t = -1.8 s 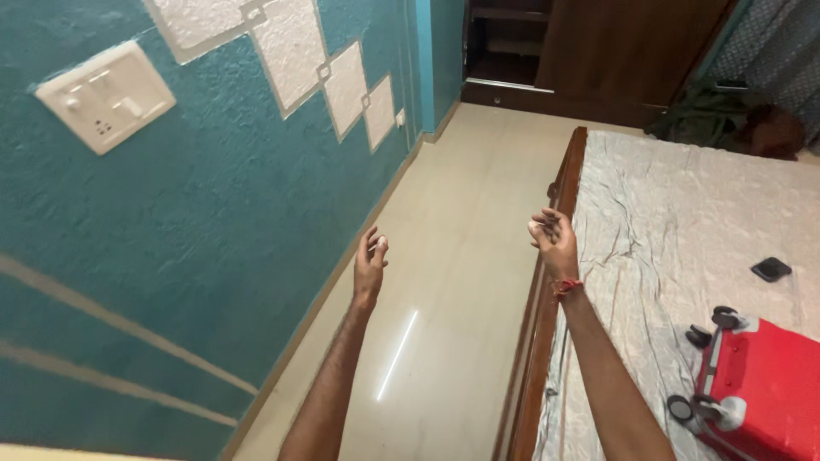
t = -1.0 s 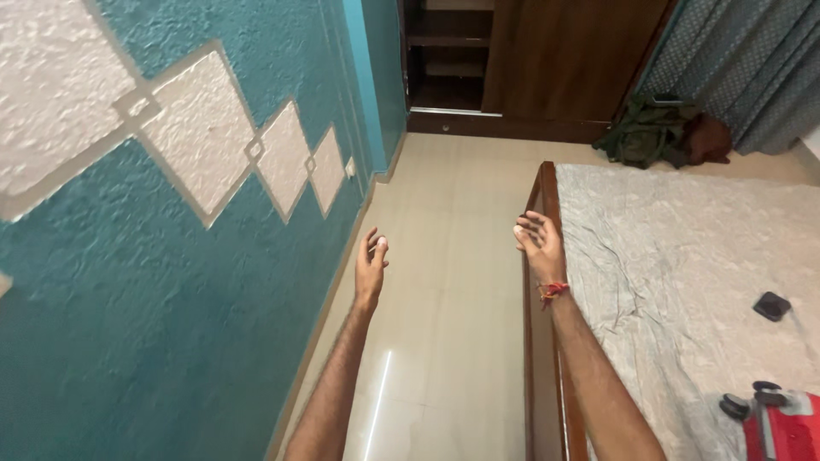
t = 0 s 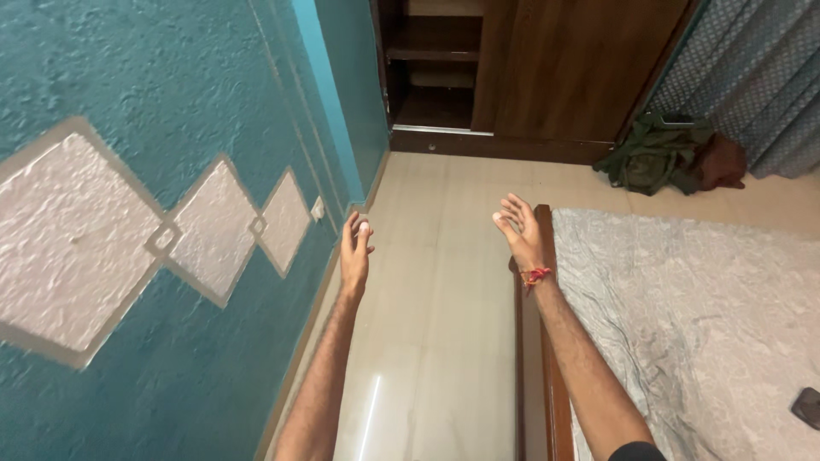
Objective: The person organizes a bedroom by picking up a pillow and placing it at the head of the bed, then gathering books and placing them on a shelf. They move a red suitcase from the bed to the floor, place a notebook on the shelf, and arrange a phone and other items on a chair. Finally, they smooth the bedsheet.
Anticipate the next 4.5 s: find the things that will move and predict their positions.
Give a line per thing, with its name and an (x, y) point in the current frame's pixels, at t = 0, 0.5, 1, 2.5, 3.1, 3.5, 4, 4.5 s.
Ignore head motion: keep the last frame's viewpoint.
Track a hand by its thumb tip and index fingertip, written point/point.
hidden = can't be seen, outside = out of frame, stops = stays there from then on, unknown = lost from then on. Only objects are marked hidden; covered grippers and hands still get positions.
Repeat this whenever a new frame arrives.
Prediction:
left hand: (363, 227)/(357, 214) (377, 163)/(374, 156) (384, 127)/(382, 124) (464, 46)/(466, 49) (546, 59)/(555, 64) (594, 94)/(607, 102) (635, 161)/(651, 170) (675, 258)/(697, 274)
right hand: (495, 219)/(507, 197) (482, 157)/(493, 142) (472, 122)/(482, 111) (532, 60)/(545, 52) (597, 91)/(620, 89) (628, 138)/(656, 142) (650, 231)/(683, 249) (655, 345)/(693, 378)

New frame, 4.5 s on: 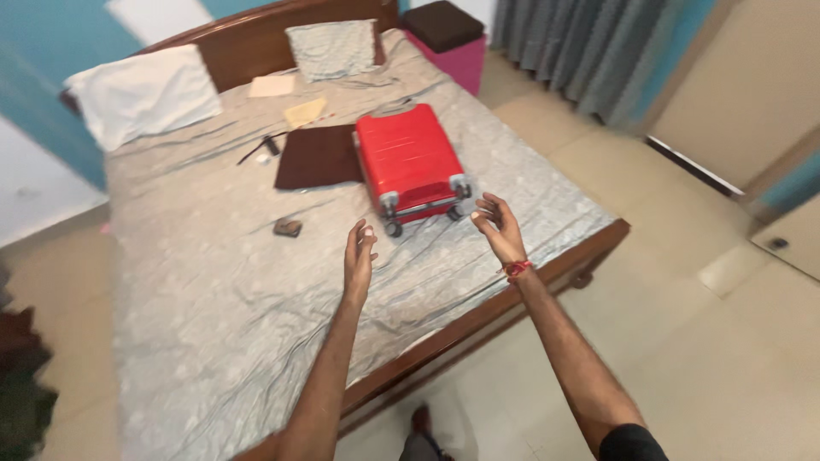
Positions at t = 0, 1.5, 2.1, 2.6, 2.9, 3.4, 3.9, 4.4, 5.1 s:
left hand: (368, 233)/(366, 222) (525, 136)/(514, 132) (547, 95)/(535, 95) (544, 73)/(531, 76) (539, 66)/(524, 71) (535, 62)/(519, 71) (509, 66)/(494, 76) (469, 60)/(456, 71) (447, 55)/(436, 69)
right hand: (475, 218)/(484, 195) (618, 123)/(620, 108) (635, 77)/(636, 63) (609, 50)/(611, 35) (588, 43)/(583, 31) (568, 29)/(555, 24) (531, 30)/(518, 26) (486, 34)/(474, 30) (451, 35)/(438, 34)

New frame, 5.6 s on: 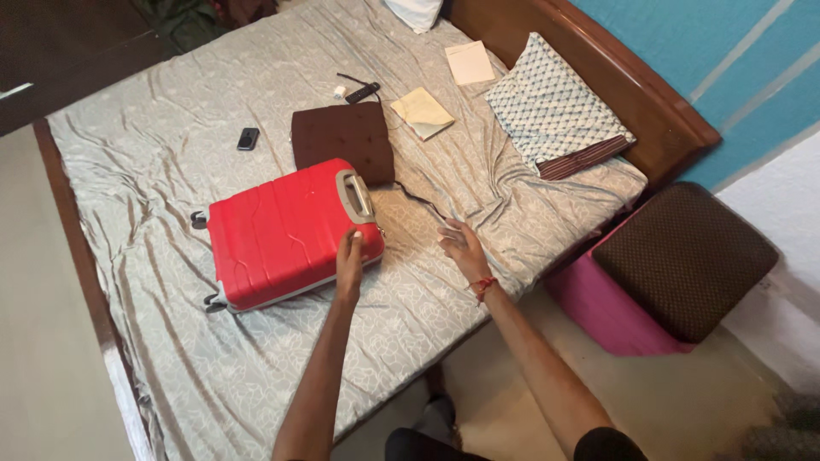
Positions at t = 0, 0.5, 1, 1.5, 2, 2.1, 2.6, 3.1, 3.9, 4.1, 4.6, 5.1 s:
red hard-shell suitcase: (295, 234) (295, 234) (295, 234) (322, 236) (321, 250) (322, 251) (321, 255) (325, 240) (394, 205) (419, 205) (490, 227) (567, 263)
left hand: (357, 235)/(356, 228) (377, 209)/(370, 206) (387, 195)/(376, 193) (405, 208)/(387, 202) (404, 218)/(385, 210) (404, 219)/(384, 210) (405, 224)/(383, 213) (402, 206)/(381, 201) (417, 165)/(399, 163) (428, 163)/(410, 162) (510, 183)/(494, 180) (602, 226)/(584, 221)
right hand: (444, 242)/(447, 222) (440, 208)/(443, 198) (431, 191)/(433, 182) (421, 197)/(420, 193) (407, 210)/(405, 206) (404, 212)/(403, 209) (394, 213)/(393, 218) (395, 201)/(393, 209) (425, 156)/(430, 168) (440, 155)/(445, 166) (523, 181)/(525, 192) (617, 225)/(616, 234)

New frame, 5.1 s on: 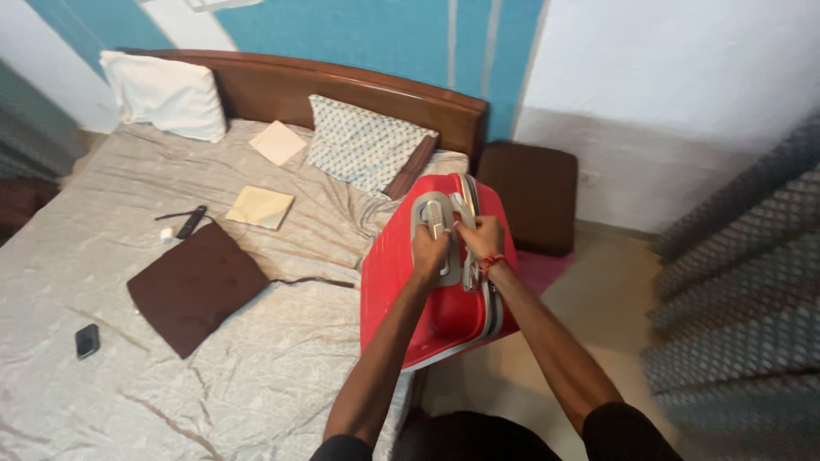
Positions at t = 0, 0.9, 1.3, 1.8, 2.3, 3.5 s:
red hard-shell suitcase: (439, 273) (594, 336) (574, 328) (523, 321) (491, 311) (478, 300)
left hand: (447, 230)/(434, 231) (564, 306)/(554, 301) (563, 320)/(556, 307) (508, 330)/(507, 305) (474, 347)/(459, 311) (443, 333)/(443, 290)
right hand: (457, 224)/(462, 231) (573, 300)/(580, 302) (573, 321)/(572, 332) (525, 328)/(526, 332) (490, 321)/(490, 321) (482, 338)/(503, 310)

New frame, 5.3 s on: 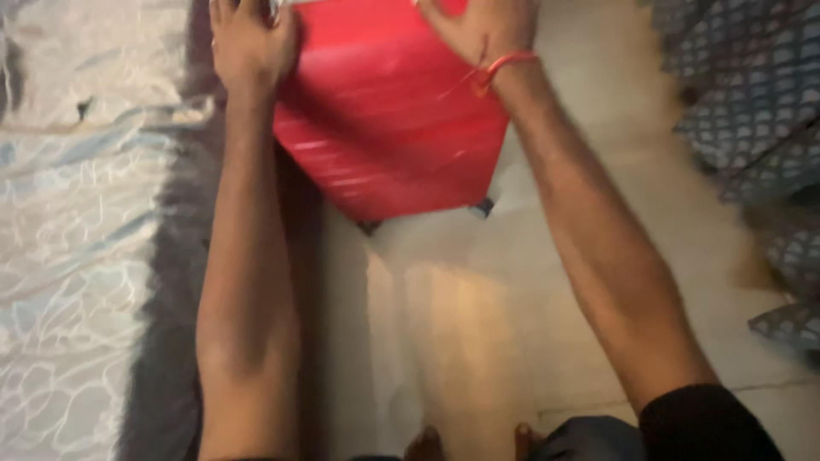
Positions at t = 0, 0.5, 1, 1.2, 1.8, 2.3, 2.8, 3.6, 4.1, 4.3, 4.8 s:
red hard-shell suitcase: (388, 96) (388, 86) (443, 181) stops
left hand: (287, 0)/outside outside (265, 31)/outside (235, 9)/outside unknown

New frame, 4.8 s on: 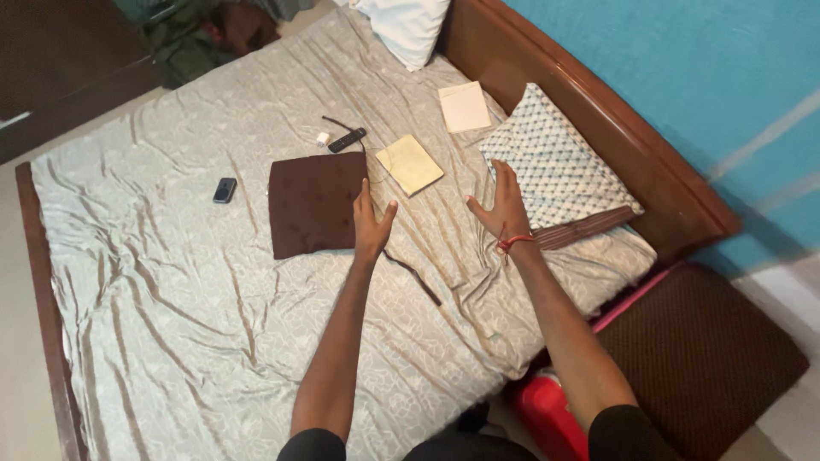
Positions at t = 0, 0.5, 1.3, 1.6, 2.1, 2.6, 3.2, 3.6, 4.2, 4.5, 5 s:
yellowed coverless book: (410, 164) (410, 164) (410, 164) (410, 164) (420, 175) (421, 184) (431, 213) (439, 202) (438, 217) (442, 218) (460, 221)
left hand: (395, 203)/(363, 179) (402, 203)/(375, 186) (417, 198)/(398, 193) (419, 202)/(403, 198) (421, 205)/(407, 201) (416, 208)/(408, 207) (418, 224)/(411, 227) (415, 220)/(411, 220) (412, 236)/(414, 232) (413, 236)/(415, 231) (430, 238)/(431, 232)
right hand: (469, 199)/(496, 159) (465, 185)/(484, 153) (451, 182)/(465, 160) (444, 188)/(455, 170) (439, 192)/(449, 177) (445, 196)/(448, 190) (448, 220)/(451, 216) (458, 210)/(461, 202) (464, 226)/(467, 214) (466, 228)/(469, 215) (484, 231)/(488, 217)

